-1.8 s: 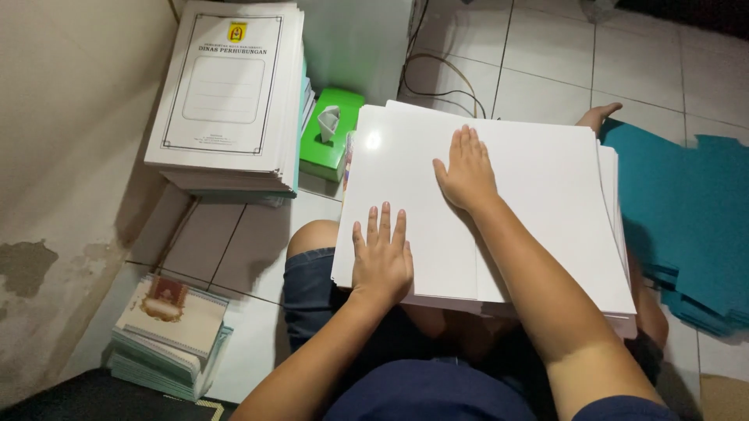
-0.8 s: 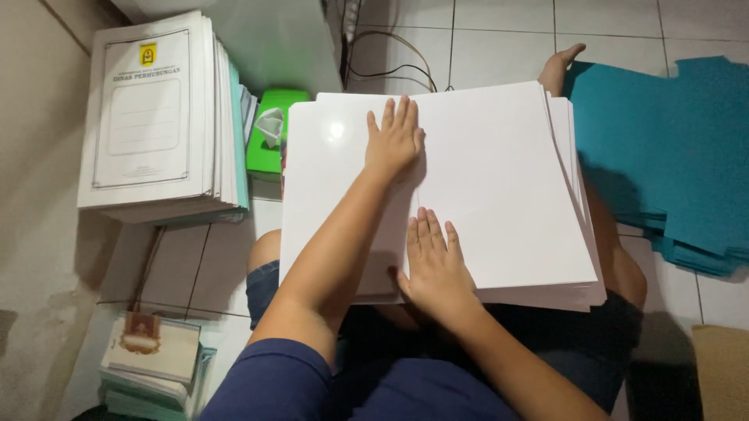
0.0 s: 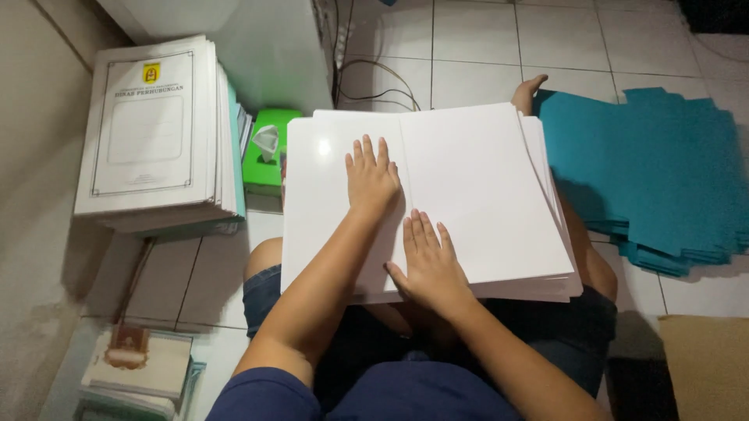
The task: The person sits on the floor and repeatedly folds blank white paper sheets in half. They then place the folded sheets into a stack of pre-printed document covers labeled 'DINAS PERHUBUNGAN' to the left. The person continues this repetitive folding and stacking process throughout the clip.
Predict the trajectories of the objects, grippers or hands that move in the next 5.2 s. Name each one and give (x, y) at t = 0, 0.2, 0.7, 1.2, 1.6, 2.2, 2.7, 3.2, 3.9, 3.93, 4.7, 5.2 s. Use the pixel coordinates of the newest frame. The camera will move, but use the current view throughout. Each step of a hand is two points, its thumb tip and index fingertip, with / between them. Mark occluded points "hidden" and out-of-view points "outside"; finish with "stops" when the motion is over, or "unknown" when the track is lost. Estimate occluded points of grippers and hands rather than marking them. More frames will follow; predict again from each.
white printed folder sheet: (419, 199) (416, 195) (407, 193) (410, 197) (413, 199) (422, 202) (417, 200) (412, 201) (324, 180) (319, 176) (146, 150) (122, 161)
left hand: (391, 163)/(381, 142) (378, 202)/(374, 175) (370, 210)/(367, 182) (371, 210)/(365, 182) (377, 212)/(370, 185) (390, 221)/(376, 191) (434, 260)/(422, 246) (424, 295)/(430, 258) (177, 304)/(190, 291) (156, 305)/(159, 291) (124, 230)/(89, 231) (127, 200)/(82, 211)
right hand: (388, 266)/(406, 224) (394, 244)/(404, 209) (367, 139)/(387, 116) (367, 146)/(386, 121) (405, 231)/(418, 193) (444, 244)/(447, 214) (443, 241)/(446, 212) (446, 238)/(447, 210) (381, 280)/(385, 253) (370, 284)/(369, 264) (222, 200)/(237, 172) (179, 190)/(199, 149)

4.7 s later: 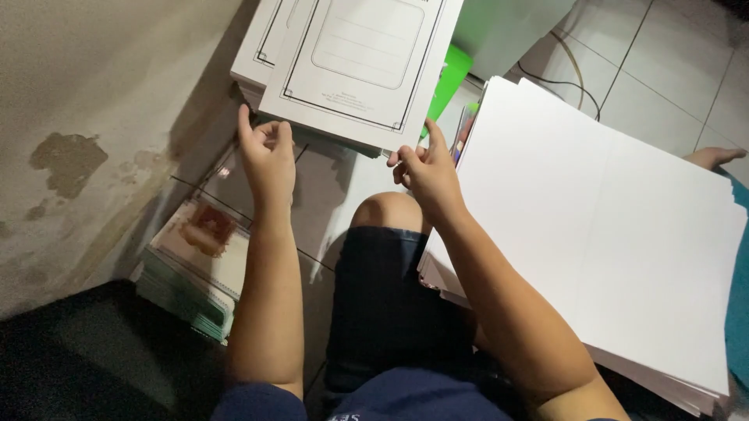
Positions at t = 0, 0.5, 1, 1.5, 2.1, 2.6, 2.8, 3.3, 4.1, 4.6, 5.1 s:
white printed folder sheet: (365, 53) (328, 52) (354, 13) stops
white printed folder sheet: (591, 228) (591, 228) (591, 228) (518, 205) (522, 191) (539, 209) (541, 208) (537, 201) (533, 224) (535, 214) (534, 200)
left hand: (284, 130)/(242, 110) (298, 95)/(240, 81) (474, 233)/(484, 219) (549, 278)/(553, 254) (571, 291)/(575, 263) (552, 332)/(566, 294) (564, 354)/(569, 304) (588, 271)/(618, 244) (568, 212)/(583, 182) (564, 203)/(573, 178) (559, 206)/(567, 183)
right hand: (404, 149)/(424, 120) (368, 115)/(403, 75) (602, 281)/(595, 262) (707, 370)/(738, 367) (659, 371)/(648, 338) (596, 316)/(576, 287) (561, 305)/(573, 271) (536, 302)/(574, 265) (600, 145)/(615, 120) (598, 163)/(619, 140) (563, 263)/(591, 233)

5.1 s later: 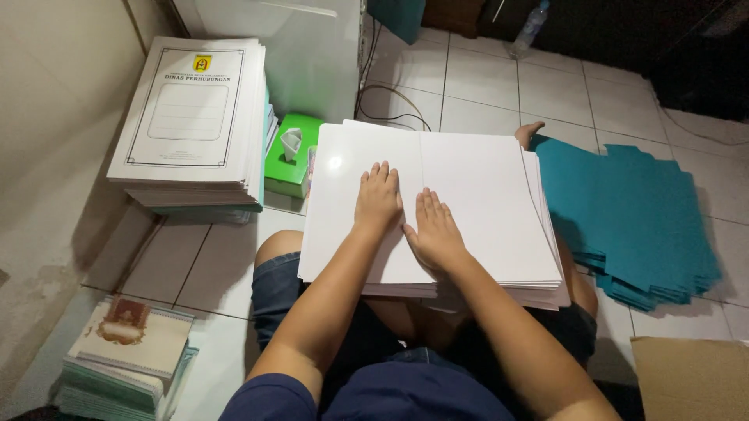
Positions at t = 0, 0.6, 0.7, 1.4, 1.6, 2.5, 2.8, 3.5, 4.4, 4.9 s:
white printed folder sheet: (426, 205) (426, 203) (427, 203) (427, 205) (428, 208) (430, 206) (432, 206) (427, 207) (418, 208) (367, 166)
left hand: (394, 188)/(395, 171) (392, 188)/(394, 170) (394, 189)/(393, 170) (393, 188)/(394, 171) (395, 194)/(394, 181) (431, 143)/(420, 124) (434, 157)/(429, 135) (427, 294)/(442, 263) (407, 279)/(415, 261) (217, 245)/(234, 228)
right hand: (404, 225)/(420, 198) (401, 213)/(418, 183) (399, 187)/(417, 165) (402, 174)/(418, 154) (400, 238)/(421, 210) (406, 276)/(419, 240) (404, 269)/(421, 235) (451, 248)/(448, 229) (442, 250)/(439, 241) (361, 259)/(373, 232)

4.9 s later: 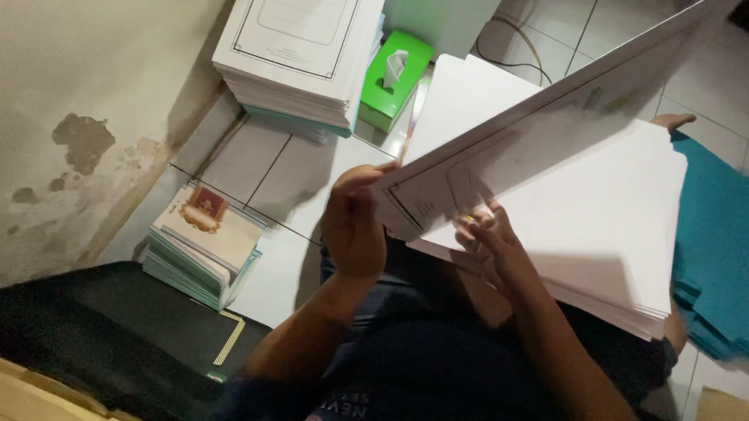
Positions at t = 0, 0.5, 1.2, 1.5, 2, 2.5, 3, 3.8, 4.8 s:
white printed folder sheet: (532, 134) (322, 25) (289, 22) (306, 4) stops
white printed folder sheet with yellow mark inside: (568, 210) (568, 210) (568, 210) (568, 210) (568, 210) (550, 188) (562, 185) (548, 188) (539, 185)
left hand: (361, 188)/(381, 173) (231, 70)/(205, 62) (227, 59)/(199, 53) (246, 105)/(229, 97) (565, 237)/(582, 238) (543, 215)/(554, 212) (541, 212)/(546, 206) (390, 124)/(391, 114) (508, 149)/(518, 128)
right hand: (471, 232)/(484, 202) (365, 106)/(367, 102) (339, 68)/(353, 39) (373, 140)/(375, 121) (619, 255)/(631, 247) (659, 282)/(700, 276) (695, 268)/(671, 213) (501, 244)/(524, 214) (538, 105)/(558, 83)

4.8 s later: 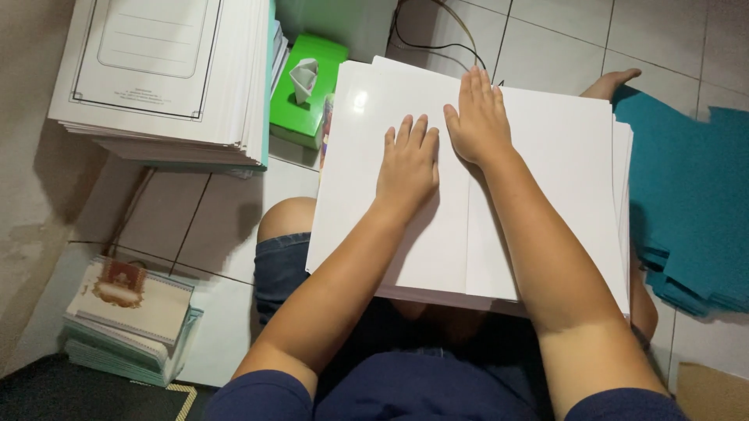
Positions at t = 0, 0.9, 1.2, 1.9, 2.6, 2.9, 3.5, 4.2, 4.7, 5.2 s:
left hand: (427, 157)/(432, 133) (426, 160)/(432, 142) (424, 159)/(431, 142) (422, 154)/(429, 139) (423, 161)/(427, 149) (421, 164)/(427, 151) (417, 159)/(425, 150) (427, 161)/(427, 158) (463, 174)/(468, 145) (484, 164)/(483, 131)
right hand: (449, 104)/(468, 74) (432, 273)/(461, 228) (437, 194)/(464, 155) (444, 114)/(467, 88) (435, 278)/(462, 234) (432, 227)/(465, 185) (446, 100)/(471, 73) (438, 240)/(466, 203) (433, 279)/(462, 238) (426, 278)/(460, 232)

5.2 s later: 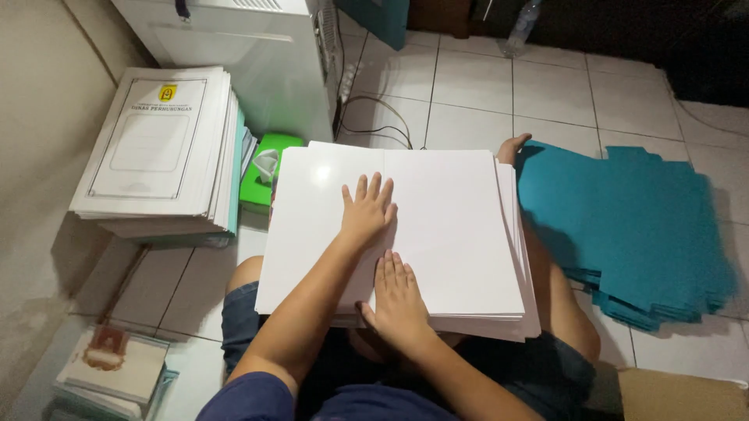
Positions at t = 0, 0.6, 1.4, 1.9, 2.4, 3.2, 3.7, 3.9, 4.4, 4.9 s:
white printed folder sheet with yellow mark inside: (393, 228) (390, 231) (384, 234) (384, 234) (377, 230) (164, 149) (136, 150) (141, 153) (155, 144) (155, 144)
left hand: (392, 204)/(390, 180) (379, 240)/(385, 215) (392, 324)/(391, 270) (391, 323)/(391, 273) (370, 290)/(378, 277) (46, 229)/(49, 229) (74, 187)/(54, 187) (86, 191)/(73, 191) (306, 256)/(311, 247) (405, 254)/(409, 244)
right hand: (359, 303)/(381, 259) (367, 299)/(383, 263) (413, 268)/(403, 255) (410, 268)/(399, 257) (409, 270)/(398, 261) (232, 216)/(234, 195) (173, 229)/(187, 177) (183, 211)/(197, 178) (397, 269)/(395, 255) (505, 297)/(523, 286)

